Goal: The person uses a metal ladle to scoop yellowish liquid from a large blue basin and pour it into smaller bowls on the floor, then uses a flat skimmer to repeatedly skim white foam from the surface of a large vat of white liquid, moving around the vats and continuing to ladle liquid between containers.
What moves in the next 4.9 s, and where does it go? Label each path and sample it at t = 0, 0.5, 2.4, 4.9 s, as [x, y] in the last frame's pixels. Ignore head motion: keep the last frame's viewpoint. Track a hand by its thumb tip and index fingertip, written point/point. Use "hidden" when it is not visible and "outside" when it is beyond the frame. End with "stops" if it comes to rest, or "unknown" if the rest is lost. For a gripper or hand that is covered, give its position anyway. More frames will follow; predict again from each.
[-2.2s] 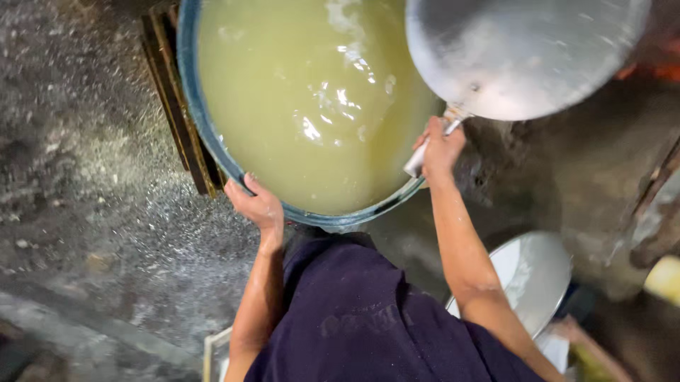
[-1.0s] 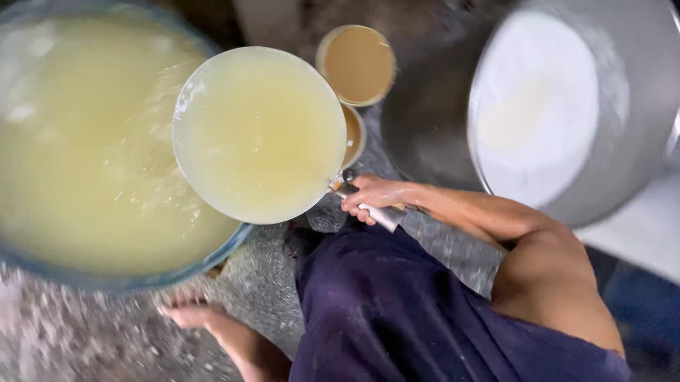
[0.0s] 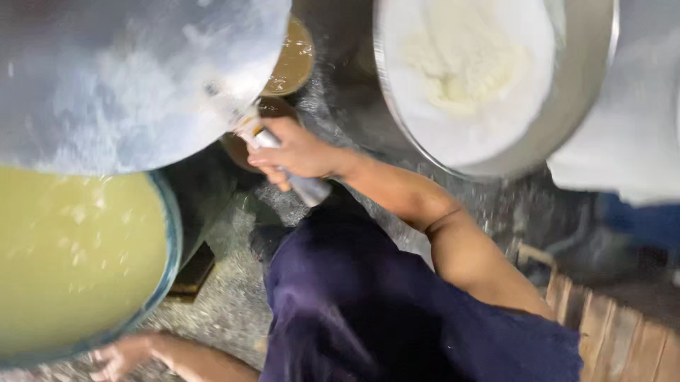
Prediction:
large metal ladle with handle: [133, 69] [91, 119] [116, 8] [30, 52]
left hand: [65, 361]/outside [108, 311]/[107, 334] [59, 326]/[61, 356] unknown
right hand: [254, 155]/[252, 148] [131, 157]/[131, 151] [236, 131]/[236, 122] [185, 148]/[184, 140]

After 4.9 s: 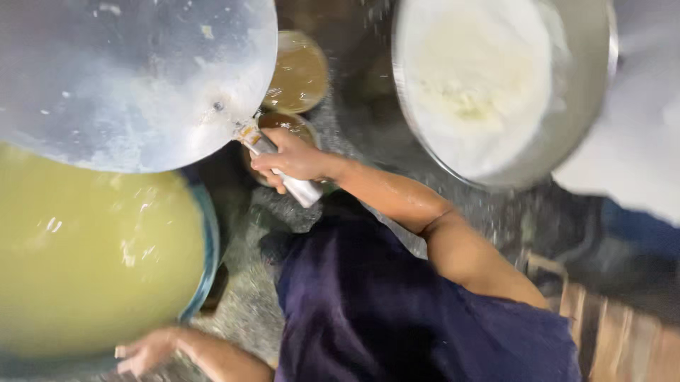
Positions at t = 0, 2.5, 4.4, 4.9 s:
large metal ladle with handle: [127, 69] [31, 56] [445, 49] [25, 90]
right hand: [254, 160]/[252, 152] [214, 161]/[215, 154] [397, 101]/[394, 104] [196, 165]/[195, 157]

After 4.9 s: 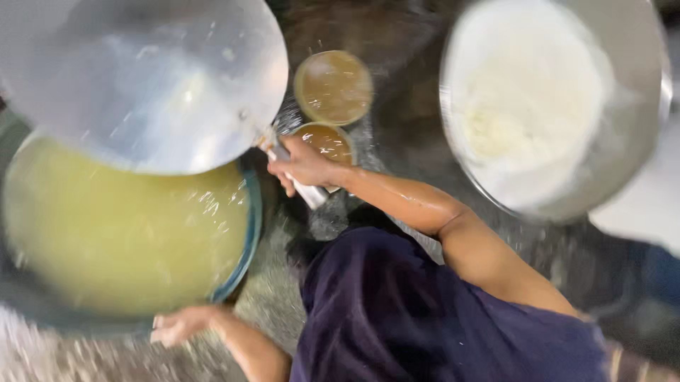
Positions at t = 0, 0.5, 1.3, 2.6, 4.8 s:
large metal ladle with handle: [143, 74] [154, 187] [239, 148] [534, 139] hidden
left hand: [138, 322]/[131, 341] [185, 299]/[169, 323] [151, 310]/[143, 328] [281, 222]/[287, 235] [397, 207]/[374, 208]
right hand: [269, 164]/[268, 156] [223, 206]/[225, 204] [324, 216]/[322, 213] [509, 179]/[509, 174] [478, 74]/[479, 75]

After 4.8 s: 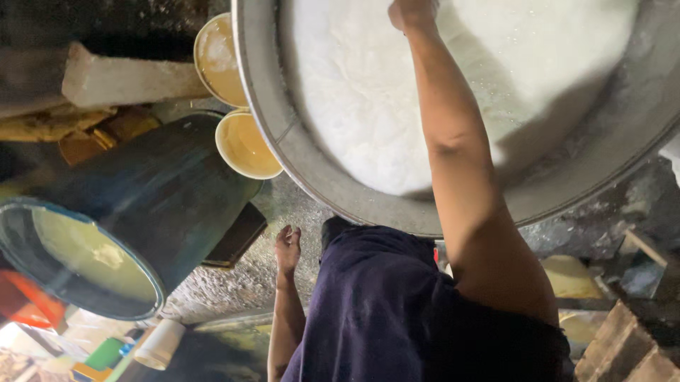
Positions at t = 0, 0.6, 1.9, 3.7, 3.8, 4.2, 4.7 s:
large metal ladle with handle: hidden [421, 3] [512, 135] hidden hidden outside [443, 77]
left hand: [299, 222]/[288, 217] [299, 221]/[290, 217] [300, 219]/[297, 217] [311, 175]/[293, 153] [315, 166]/[297, 145] [313, 165]/[301, 145] [317, 163]/[304, 138]
right hand: [393, 2]/outside [432, 59]/[450, 39] [545, 196]/[563, 192] unknown

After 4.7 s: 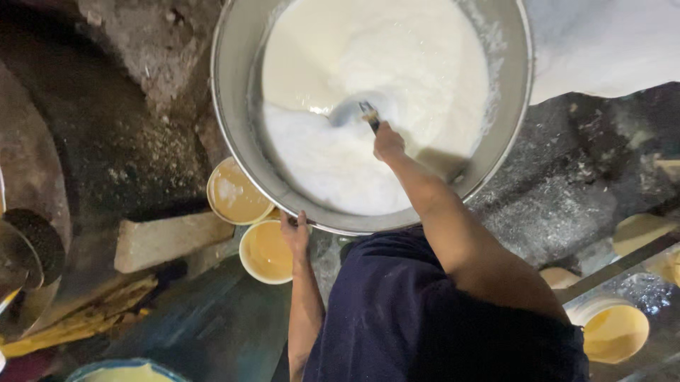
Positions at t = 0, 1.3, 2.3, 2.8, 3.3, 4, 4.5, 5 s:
large metal ladle with handle: [356, 109] [312, 34] hidden hidden hidden [460, 91] [438, 83] [379, 78]
left hand: [303, 206]/[286, 194] [299, 212]/[286, 203] [298, 223]/[286, 214] [298, 218]/[288, 212] [298, 218]/[293, 213] [301, 221]/[289, 212] [302, 219]/[293, 210] [302, 220]/[286, 211]
right hand: [377, 137]/[382, 123] [344, 80]/[353, 60] unknown

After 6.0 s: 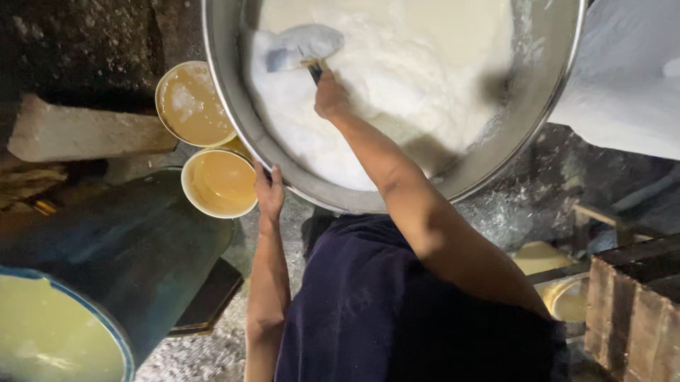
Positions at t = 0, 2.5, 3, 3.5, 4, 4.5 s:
large metal ladle with handle: [303, 47] hidden hidden hidden [471, 125] [448, 106]
left hand: [276, 161]/[258, 144] [265, 166]/[251, 150] [259, 177]/[254, 165] [257, 183]/[251, 170] [258, 179]/[250, 164] [261, 175]/[254, 158]

